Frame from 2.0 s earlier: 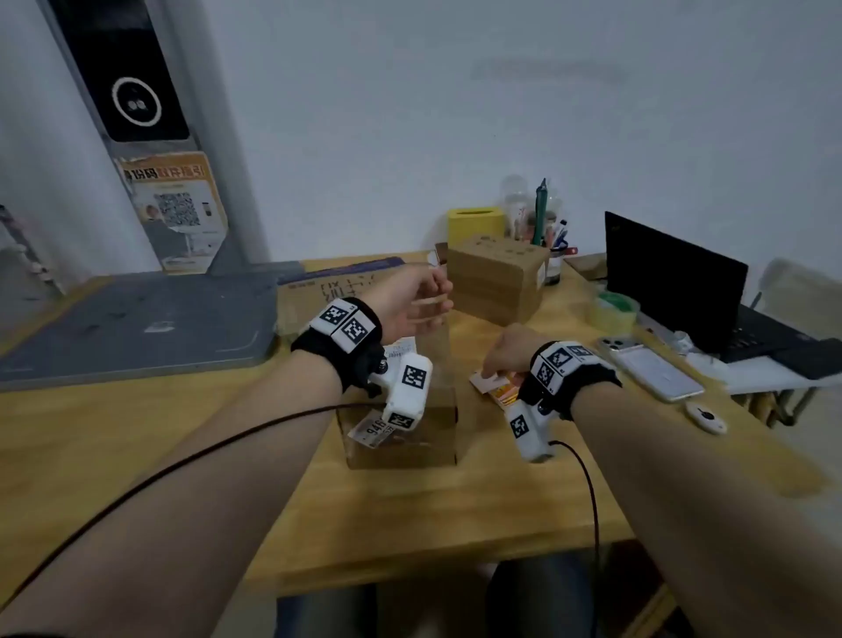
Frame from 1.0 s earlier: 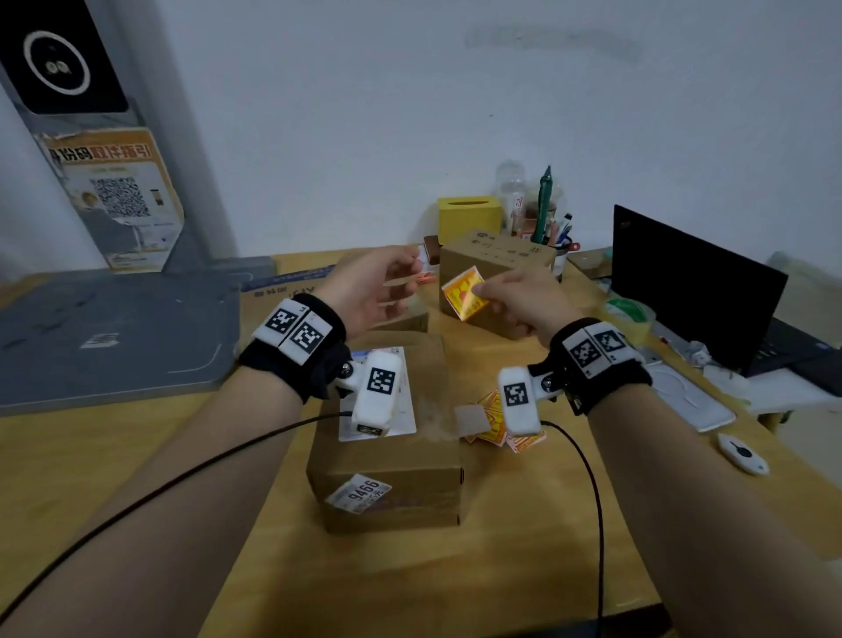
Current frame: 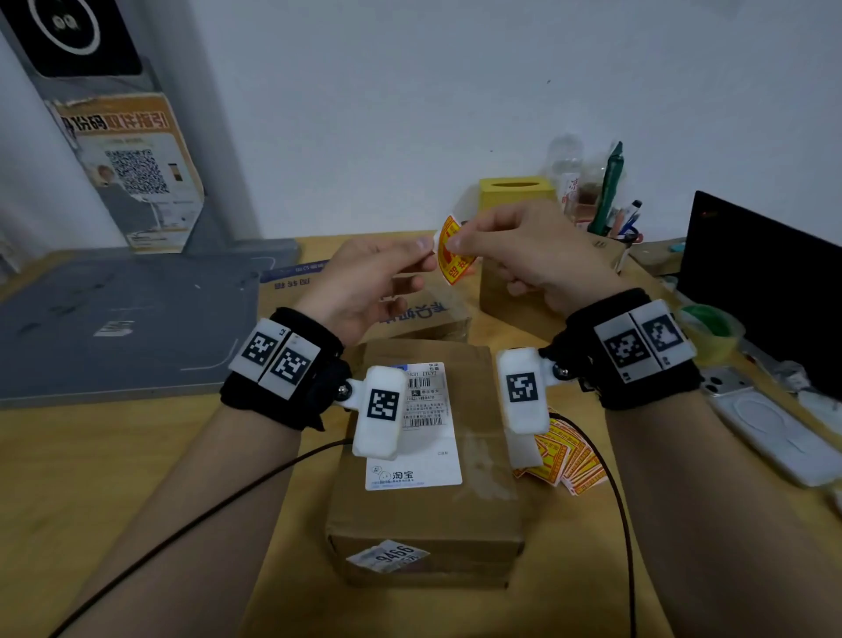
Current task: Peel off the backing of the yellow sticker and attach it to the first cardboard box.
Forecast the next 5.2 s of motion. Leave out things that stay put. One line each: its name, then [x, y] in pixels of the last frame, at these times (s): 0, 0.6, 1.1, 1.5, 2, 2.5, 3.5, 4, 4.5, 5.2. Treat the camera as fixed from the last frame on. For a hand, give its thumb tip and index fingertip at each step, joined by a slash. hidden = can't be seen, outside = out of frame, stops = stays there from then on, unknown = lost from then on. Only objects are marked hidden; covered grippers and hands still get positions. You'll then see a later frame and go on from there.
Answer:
yellow fragile sticker: [454, 250] [460, 241] [483, 228] [543, 222] [611, 247] [520, 281] [445, 412] [462, 458] [463, 471] [456, 465]
white sticker backing paper: hidden [443, 229] [458, 229] [497, 234] [586, 317] hidden hidden hidden [621, 422] [621, 422]
left hand: [432, 240]/[437, 256] [435, 229]/[436, 247] [435, 231]/[434, 248] [470, 239]/[467, 253] [556, 281]/[552, 285] [492, 262]/[491, 268] [424, 398]/[405, 387] [431, 422]/[399, 385] [458, 450]/[412, 401] [432, 445]/[399, 395]
right hand: [451, 240]/[460, 242] [458, 217]/[461, 230] [502, 210]/[504, 220] [567, 215]/[563, 224] [617, 240]/[618, 239] [532, 282]/[539, 275] [462, 400]/[487, 419] [475, 429]/[503, 460] [469, 441]/[495, 469] [469, 440]/[488, 462]

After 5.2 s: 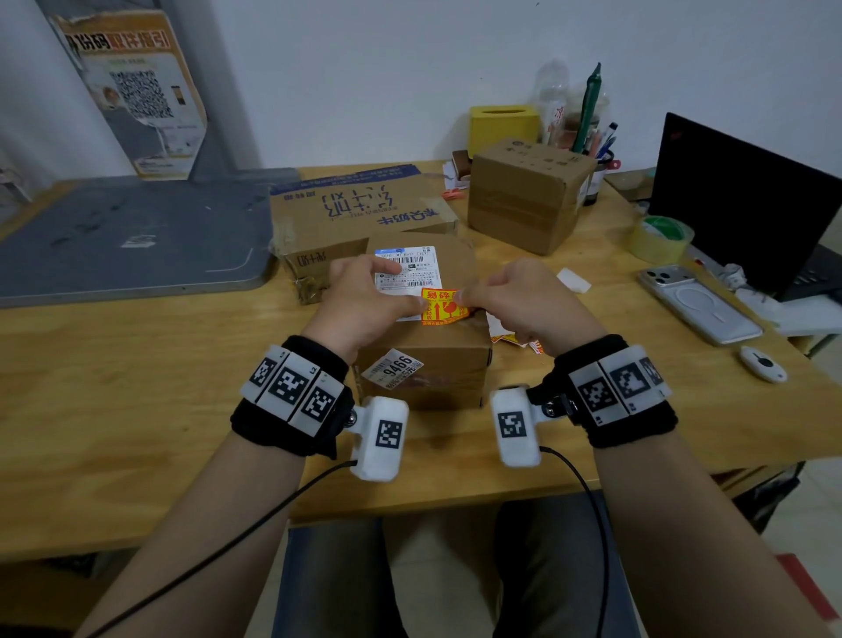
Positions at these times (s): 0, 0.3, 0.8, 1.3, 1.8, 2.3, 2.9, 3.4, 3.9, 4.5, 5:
small cardboard box with 9466 label: [424, 326] [424, 326] [424, 326] [424, 326] [424, 326] [424, 326] [424, 326] [424, 326] [424, 326] [424, 326] [461, 143]
yellow fragile sticker: [443, 306] [443, 307] [445, 307] [445, 310] [445, 310] [445, 310] [445, 310] [445, 310] [445, 310] [445, 310] [483, 169]
left hand: [425, 299]/[399, 265] [423, 299]/[401, 266] [422, 301]/[399, 270] [421, 301]/[400, 268] [408, 300]/[394, 268] [408, 300]/[393, 269] [408, 299]/[393, 267] [408, 297]/[393, 268] [408, 300]/[394, 271] [388, 313]/[386, 306] [400, 204]/[406, 167]
right hand: [453, 292]/[469, 312] [454, 293]/[474, 312] [443, 304]/[475, 321] [455, 257]/[431, 299] [445, 274]/[419, 293] [447, 287]/[420, 309] [461, 290]/[435, 306] [476, 296]/[463, 317] [481, 305]/[478, 336] [476, 314]/[469, 324] [535, 176]/[534, 142]

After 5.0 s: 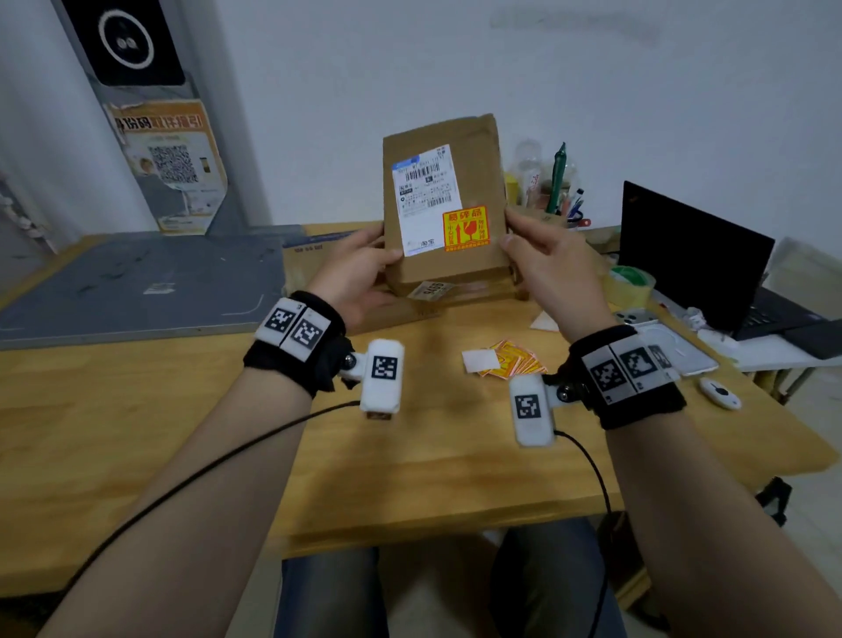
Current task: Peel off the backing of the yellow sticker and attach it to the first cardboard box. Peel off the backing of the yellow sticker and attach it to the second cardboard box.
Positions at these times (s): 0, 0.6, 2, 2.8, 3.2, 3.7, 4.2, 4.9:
small cardboard box with 9466 label: [447, 208] [455, 218] [469, 236] [456, 247] stops
large cardboard box with blue print: [329, 274] [329, 274] [329, 274] [353, 272] [348, 274] [353, 287] [348, 337] [348, 341]
yellow fragile sticker: [466, 228] [465, 207] [488, 266] [472, 237] stops
left hand: [398, 255]/[403, 226] [421, 246]/[430, 236] [440, 248]/[440, 238] [305, 243]/[290, 232] [288, 269]/[286, 272] [286, 280]/[271, 288] [285, 332]/[242, 331] [415, 302]/[418, 292]
right hand: [507, 233]/[506, 207] [498, 192]/[492, 177] [490, 256]/[506, 228] [413, 250]/[409, 246] [401, 260]/[406, 246] [401, 278]/[412, 262] [398, 335]/[411, 326] [480, 354]/[484, 343]

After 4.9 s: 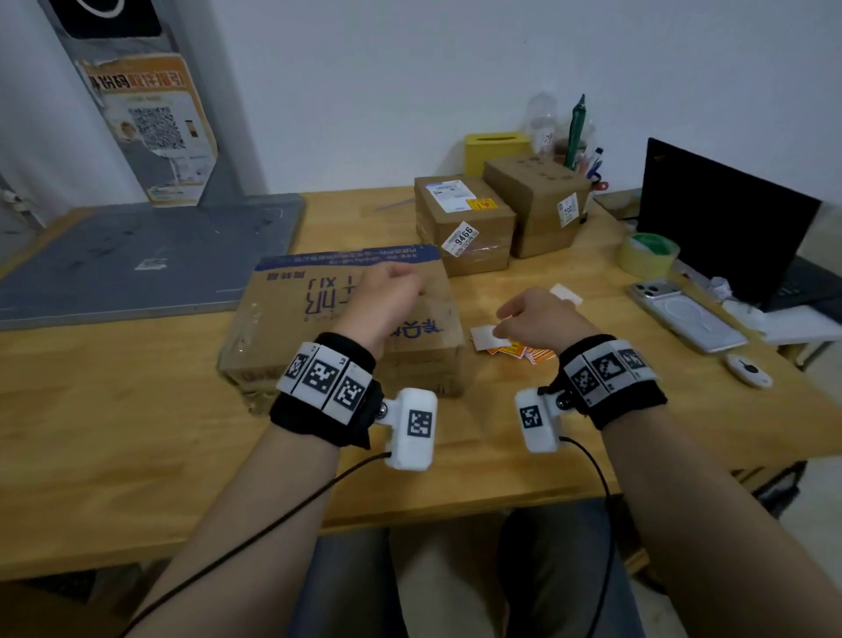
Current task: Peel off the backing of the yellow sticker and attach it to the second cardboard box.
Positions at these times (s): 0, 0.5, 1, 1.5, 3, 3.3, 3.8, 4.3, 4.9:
yellow fragile sticker: [489, 338] [489, 338] [491, 327] [479, 254] [445, 247] [448, 265] [454, 257] [456, 264] [451, 265]
left hand: [420, 277]/[424, 266] [438, 266]/[442, 263] [438, 268]/[443, 265] [441, 247]/[454, 261] [440, 263]/[452, 270] [443, 262]/[454, 270] [450, 265]/[459, 276] stops
right hand: [491, 332]/[494, 320] [488, 353]/[493, 328] [492, 348]/[505, 330] [488, 260]/[483, 248] [447, 258]/[447, 257] [447, 257]/[450, 259] [458, 265]/[460, 279] [466, 268]/[466, 283] [459, 264]/[459, 274]

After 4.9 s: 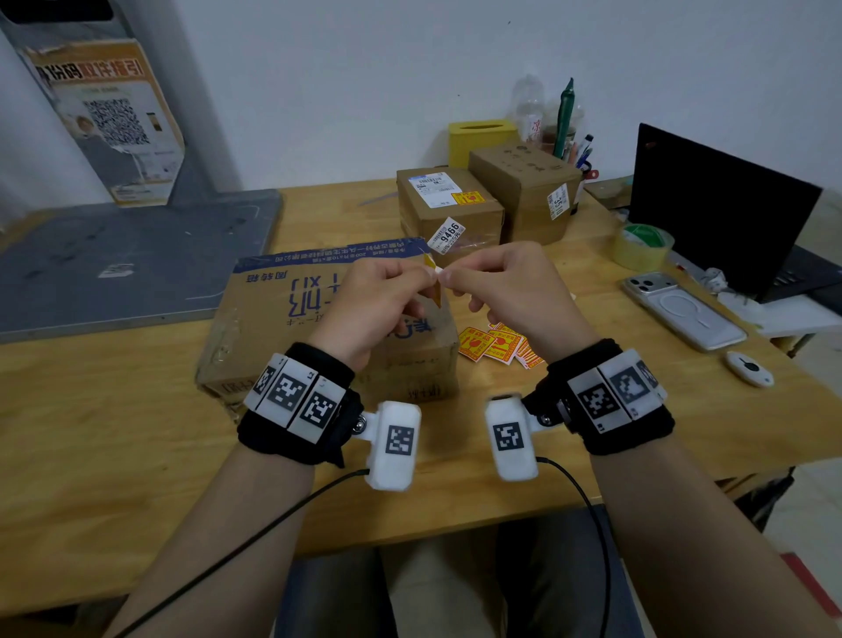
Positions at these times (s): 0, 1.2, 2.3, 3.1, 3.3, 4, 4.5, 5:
yellow fragile sticker: [434, 270] [446, 256] [440, 277] [438, 281] [437, 282] [383, 268] [407, 263] [428, 275]
white sticker backing paper: hidden [448, 257] [443, 277] [442, 280] [442, 280] [492, 249] [539, 245] [548, 280]
left hand: [433, 270]/[443, 284] [437, 268]/[447, 277] [431, 277]/[430, 300] [420, 282]/[419, 307] [416, 282]/[417, 306] [373, 268]/[377, 284] [391, 269]/[399, 259] [411, 280]/[424, 263]
right hand: [443, 269]/[443, 279] [456, 269]/[456, 283] [451, 267]/[451, 283] [458, 266]/[457, 281] [463, 264]/[460, 279] [496, 242]/[498, 254] [541, 247]/[539, 252] [578, 279]/[571, 286]

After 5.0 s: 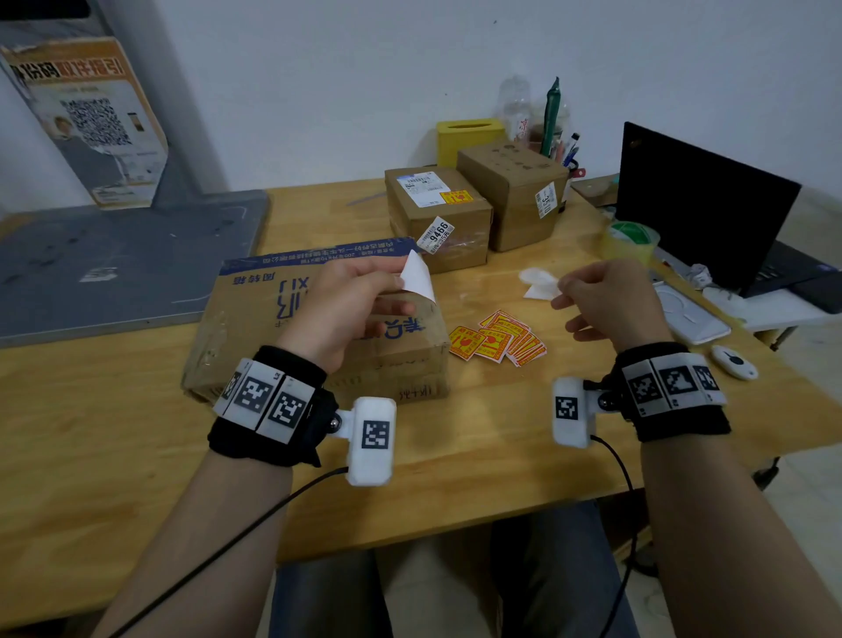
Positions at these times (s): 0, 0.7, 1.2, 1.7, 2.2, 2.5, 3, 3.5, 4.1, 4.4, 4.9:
yellow fragile sticker: [417, 275] [426, 282] [414, 267] [428, 263] [414, 249] [411, 260] [446, 237] [391, 300] [371, 331] [373, 313] [379, 330]
white sticker backing paper: [537, 278] hidden hidden [477, 319] [477, 319] [477, 319] [477, 319] hidden hidden hidden hidden
left hand: [400, 280]/[413, 263] [413, 276]/[414, 255] [407, 261]/[407, 260] [401, 255]/[426, 266] [415, 256]/[421, 269] [411, 271]/[417, 281] [367, 274]/[381, 277] [373, 285]/[371, 269] [370, 313]/[354, 303] [354, 298]/[343, 290] [370, 324]/[355, 305]
right hand: [566, 277]/[560, 284] [420, 297]/[436, 280] [411, 276]/[416, 270] [432, 265]/[421, 259] [429, 235]/[425, 245] [428, 244]/[423, 253] [448, 232]/[461, 236] [391, 307]/[392, 286] [388, 323]/[391, 271] [390, 319]/[393, 271] [390, 327]/[389, 281]

